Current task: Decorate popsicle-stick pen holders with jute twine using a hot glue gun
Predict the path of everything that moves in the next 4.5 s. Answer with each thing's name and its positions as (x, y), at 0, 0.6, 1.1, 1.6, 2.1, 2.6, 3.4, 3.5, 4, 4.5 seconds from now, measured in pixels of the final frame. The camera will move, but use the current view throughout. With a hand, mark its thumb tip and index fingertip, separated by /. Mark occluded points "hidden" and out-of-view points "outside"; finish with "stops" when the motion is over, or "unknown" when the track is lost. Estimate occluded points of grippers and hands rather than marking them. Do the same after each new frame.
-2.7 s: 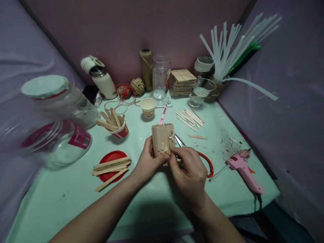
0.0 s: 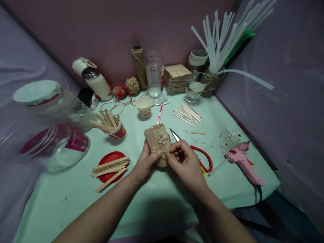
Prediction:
left hand: (162, 149)/(158, 134) (161, 146)/(160, 134) (156, 143)/(161, 135) (156, 142)/(163, 135) (159, 145)/(162, 136) (163, 149)/(160, 135) (157, 146)/(159, 133) (156, 146)/(158, 132) (154, 144)/(145, 125) (156, 144)/(147, 126)
right hand: (168, 154)/(171, 154) (169, 153)/(172, 153) (165, 152)/(173, 151) (169, 152)/(174, 150) (166, 154)/(174, 152) (168, 159)/(166, 146) (161, 164)/(171, 135) (158, 165)/(170, 135) (162, 159)/(170, 135) (163, 159)/(170, 135)

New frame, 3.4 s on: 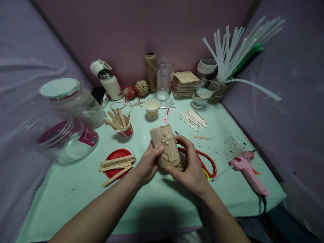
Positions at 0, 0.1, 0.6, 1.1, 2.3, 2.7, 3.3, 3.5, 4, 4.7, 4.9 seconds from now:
popsicle-stick pen holder with flowers: (166, 146) (166, 146) (168, 146) (168, 147) (171, 145) (170, 145) (171, 144) (171, 144) (159, 142) (153, 133) (152, 133)
left hand: (165, 146)/(166, 134) (164, 146)/(165, 133) (162, 144)/(153, 125) (164, 144)/(155, 127) (171, 152)/(157, 129) (173, 153)/(159, 130) (173, 153)/(164, 130) (172, 151)/(163, 130) (149, 131)/(166, 134) (143, 128)/(156, 126) (147, 130)/(154, 126)
right hand: (167, 163)/(178, 137) (164, 164)/(177, 136) (168, 159)/(178, 136) (168, 159)/(178, 137) (169, 157)/(182, 135) (169, 157)/(182, 135) (169, 156)/(183, 135) (169, 155)/(182, 135) (162, 163)/(176, 138) (197, 146)/(200, 143) (183, 149)/(182, 149)

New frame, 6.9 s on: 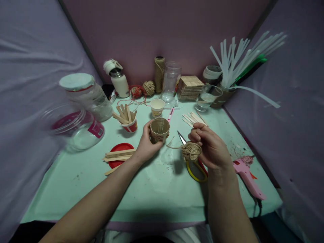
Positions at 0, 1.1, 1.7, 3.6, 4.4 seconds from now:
small ball of jute twine: (191, 151) (179, 153) (188, 141) (179, 142) (179, 142)
left hand: (164, 142)/(155, 120) (186, 163)/(177, 150) (187, 177)/(184, 181) (182, 165)/(185, 155) (178, 157)/(181, 155)
right hand: (195, 132)/(196, 127) (176, 160)/(175, 145) (183, 144)/(185, 137) (204, 136)/(198, 138) (187, 160)/(188, 157)

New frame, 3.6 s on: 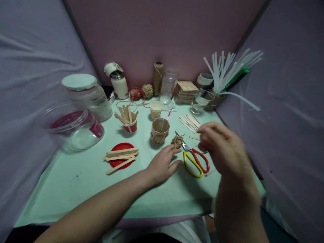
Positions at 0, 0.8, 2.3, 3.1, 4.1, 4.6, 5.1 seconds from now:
popsicle-stick pen holder with flowers: (160, 132) (160, 132) (160, 132) (161, 134) (166, 137) stops
left hand: (181, 162)/(183, 153) (178, 154)/(180, 152) (166, 147)/(163, 142) (169, 139)/(160, 129) (173, 144)/(166, 132) (174, 143)/(166, 133) (174, 147)/(166, 133)
right hand: (201, 134)/(195, 136) (186, 157)/(186, 154) (181, 138)/(178, 142) (176, 143)/(175, 140) (175, 149)/(172, 147) (174, 149)/(171, 146) (178, 150)/(176, 141)

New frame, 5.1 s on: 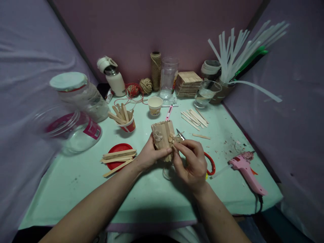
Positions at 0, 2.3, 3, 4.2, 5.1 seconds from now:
pink hot glue gun: (247, 171) (267, 164) (202, 171) stops
right hand: (177, 152)/(174, 143) (261, 172)/(246, 164) (202, 185)/(192, 171) stops

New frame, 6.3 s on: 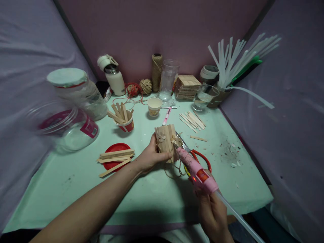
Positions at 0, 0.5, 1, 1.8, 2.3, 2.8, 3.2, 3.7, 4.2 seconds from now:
pink hot glue gun: (197, 171) (200, 170) (247, 165) (242, 173) stops
right hand: (198, 185)/(189, 173) (201, 185)/(192, 175) (243, 175)/(236, 168) (178, 147)/(174, 145) (174, 147)/(173, 147) (179, 145)/(176, 146) (178, 145)/(176, 146) (179, 145)/(176, 146) (177, 146)/(179, 147)

